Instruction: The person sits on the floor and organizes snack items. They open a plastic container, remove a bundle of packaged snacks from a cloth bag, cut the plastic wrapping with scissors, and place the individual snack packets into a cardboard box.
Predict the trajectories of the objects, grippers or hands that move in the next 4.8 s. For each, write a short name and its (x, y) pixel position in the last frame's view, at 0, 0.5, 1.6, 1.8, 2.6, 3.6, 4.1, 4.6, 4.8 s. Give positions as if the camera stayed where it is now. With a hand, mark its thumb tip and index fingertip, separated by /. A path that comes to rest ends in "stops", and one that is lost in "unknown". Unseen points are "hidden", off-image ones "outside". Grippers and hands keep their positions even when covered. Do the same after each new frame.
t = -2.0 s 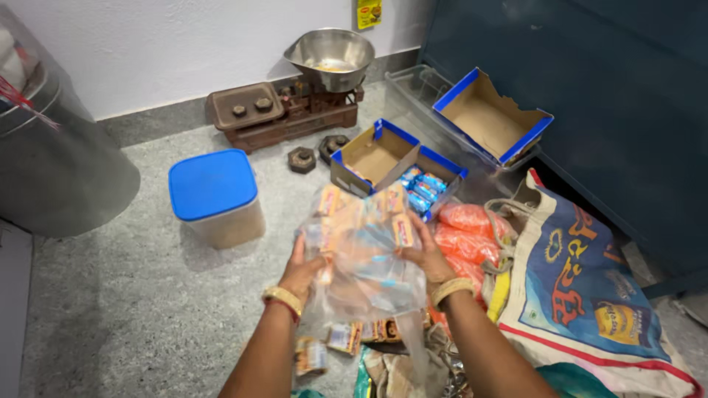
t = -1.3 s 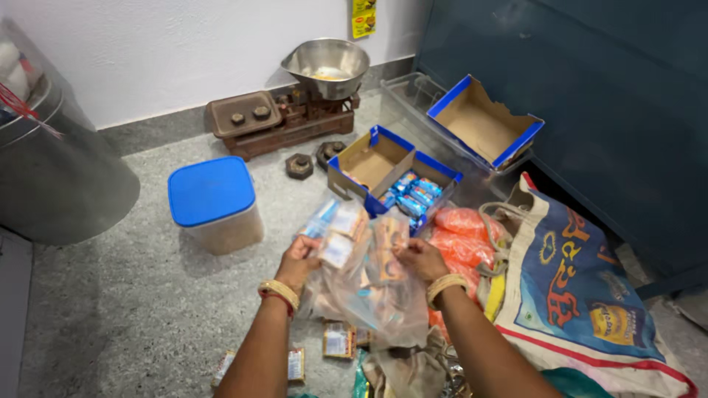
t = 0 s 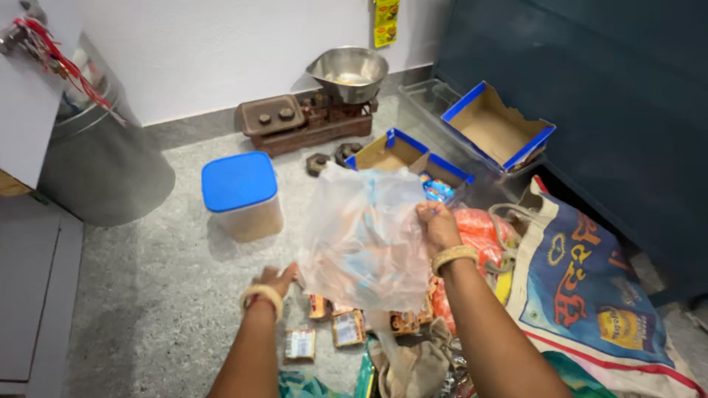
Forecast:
translucent plastic bag: (367, 239) (356, 236) (369, 202) (379, 201) (423, 178) (490, 204) (550, 221) (540, 200) (535, 185)
left hand: (298, 266)/(275, 268) (329, 278)/(298, 291) (296, 195)/(320, 204) (320, 176)/(324, 182) (392, 186)/(351, 136) (442, 222)/(430, 195) (441, 240)/(427, 218) (456, 240)/(452, 212) (470, 239)/(464, 199)
right hand: (418, 207)/(422, 206) (411, 211)/(413, 210) (434, 200)/(437, 200) (444, 203)/(448, 204) (500, 142)/(485, 135) (470, 202)/(468, 183) (520, 231)/(505, 213) (504, 207)/(496, 204) (497, 200)/(492, 198)

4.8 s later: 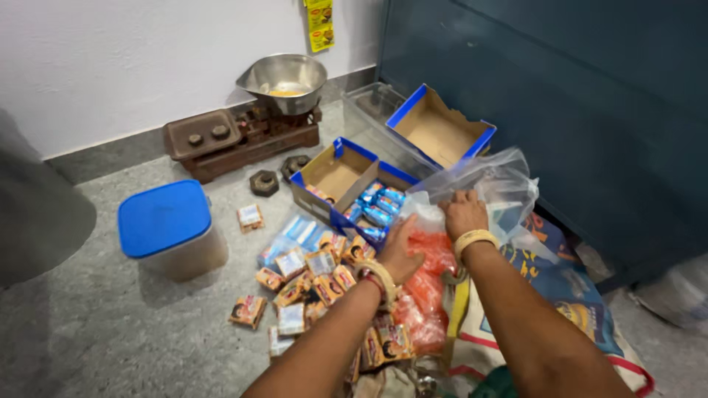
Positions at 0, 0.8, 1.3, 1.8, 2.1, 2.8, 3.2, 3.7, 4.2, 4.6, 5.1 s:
translucent plastic bag: (481, 190) (489, 205) (488, 209) (481, 207) stops
blue cardboard box with brown interior: (334, 179) (334, 179) (334, 179) (334, 179) (334, 179) (334, 179) (334, 179) (311, 149) (308, 138) (303, 145) (302, 153)
blue box of blue snack packets: (379, 205) (379, 205) (379, 205) (379, 205) (379, 205) (379, 205) (379, 205) (353, 176) (358, 171) (360, 181) (359, 182)
left hand: (423, 255)/(413, 213) (436, 225)/(438, 211) (433, 216)/(433, 202) (353, 205)/(370, 193) (308, 247)/(322, 231) (328, 284)/(333, 269) (320, 250)/(322, 240) (315, 213)/(322, 195) (320, 210)/(324, 203) (324, 219)/(320, 210) (318, 221)/(317, 215)
right hand: (446, 210)/(441, 207) (440, 217)/(436, 203) (442, 217)/(436, 212) (408, 204)/(396, 195) (364, 228)/(358, 219) (337, 281)/(342, 261) (341, 249)/(343, 245) (368, 235)/(369, 233) (367, 235)/(372, 235) (368, 237)/(372, 235) (338, 243)/(336, 234)

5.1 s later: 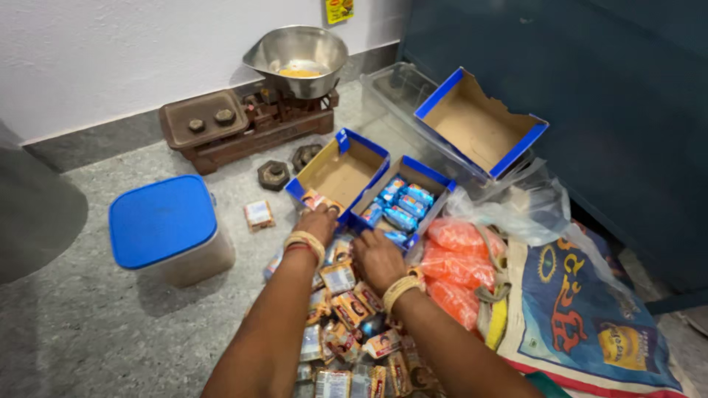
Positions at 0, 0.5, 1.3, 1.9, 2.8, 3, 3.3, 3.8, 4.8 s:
blue cardboard box with brown interior: (338, 177) (316, 196) (293, 207) (302, 221) (322, 220) (319, 220) (323, 226) (314, 226) (322, 224)
blue box of blue snack packets: (403, 205) (399, 205) (401, 199) (401, 206) (390, 189) stops
left hand: (335, 224)/(334, 216) (303, 243)/(309, 234) (260, 263)/(268, 257) (259, 261)/(266, 256) (281, 256)/(290, 247) (279, 254)/(287, 242) (274, 268)/(295, 255) (289, 223)/(279, 208) (245, 204)/(247, 213)
right hand: (359, 252)/(357, 242) (362, 250)/(362, 232) (372, 236)/(379, 219) (405, 253)/(390, 243) (425, 214)/(417, 208) (369, 228)/(366, 223) (358, 254)/(359, 253) (316, 238)/(317, 228) (244, 211)/(242, 194)

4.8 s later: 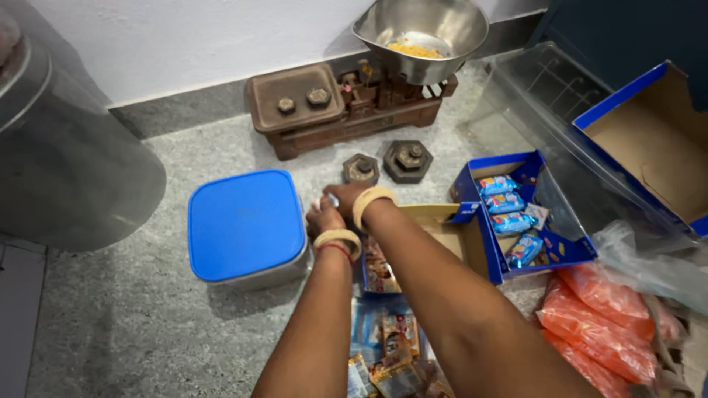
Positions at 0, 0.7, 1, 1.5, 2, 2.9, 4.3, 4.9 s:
small orange biscuit packet: (331, 200) (387, 136) (439, 154) (444, 218) (426, 204) (408, 231) (417, 262) (417, 262)
left hand: (325, 199)/(324, 207) (378, 135)/(368, 117) (422, 140)/(415, 131) (421, 184)/(413, 175) (418, 200)/(397, 164) (400, 233)/(394, 203) (395, 291)/(403, 282) (429, 319)/(429, 297)
right hand: (327, 211)/(325, 189) (388, 163)/(390, 122) (426, 181)/(450, 150) (438, 251)/(457, 217) (427, 225)/(432, 199) (407, 243)/(408, 216) (427, 292)/(437, 293) (434, 305)/(436, 290)

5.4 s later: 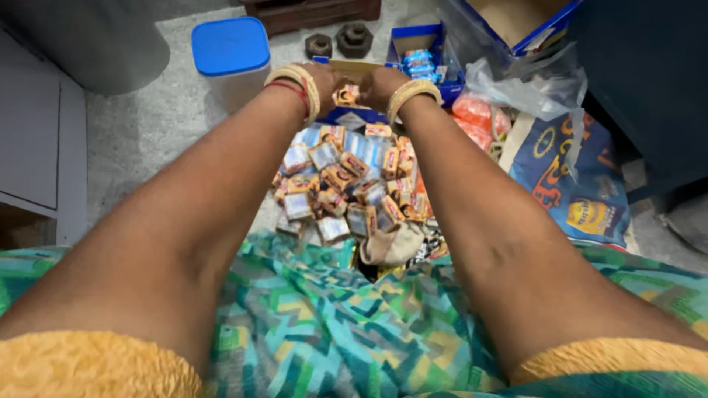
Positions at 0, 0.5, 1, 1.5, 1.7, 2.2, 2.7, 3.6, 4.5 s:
small orange biscuit packet: hidden hidden (335, 149) (337, 135) (340, 109) (364, 97) (369, 98) (365, 102) hidden
left hand: (332, 101)/(338, 91) (340, 144)/(345, 128) (325, 168)/(327, 154) (337, 155)/(329, 130) (343, 128)/(336, 107) (352, 92)/(353, 89) (362, 100)/(363, 94) (362, 116)/(364, 111) (347, 110)/(349, 97)
right hand: (361, 102)/(367, 100) (352, 139)/(353, 133) (342, 163)/(343, 152) (339, 131)/(345, 141) (343, 111)/(345, 117) (367, 101)/(372, 89) (369, 114)/(377, 88) (372, 103)/(373, 99) (348, 106)/(352, 97)

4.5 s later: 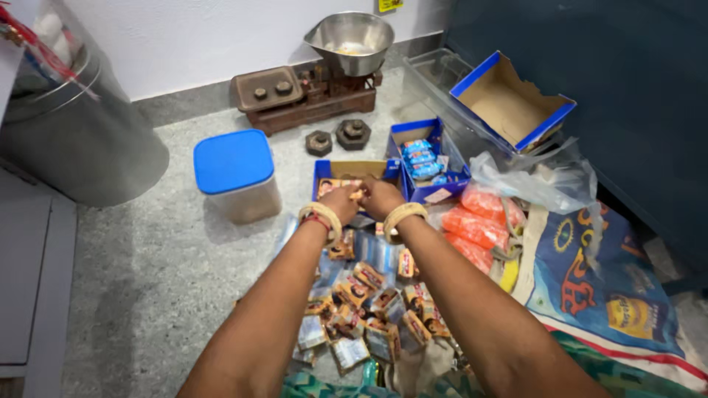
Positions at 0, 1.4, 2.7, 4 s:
small orange biscuit packet: (343, 245) (355, 233) (347, 230) (355, 206)
left hand: (356, 200)/(357, 186) (353, 235)/(353, 221) (348, 246)/(343, 213) (345, 208)/(344, 207)
right hand: (358, 199)/(360, 188) (363, 232)/(357, 215) (353, 246)/(345, 217) (360, 208)/(361, 205)

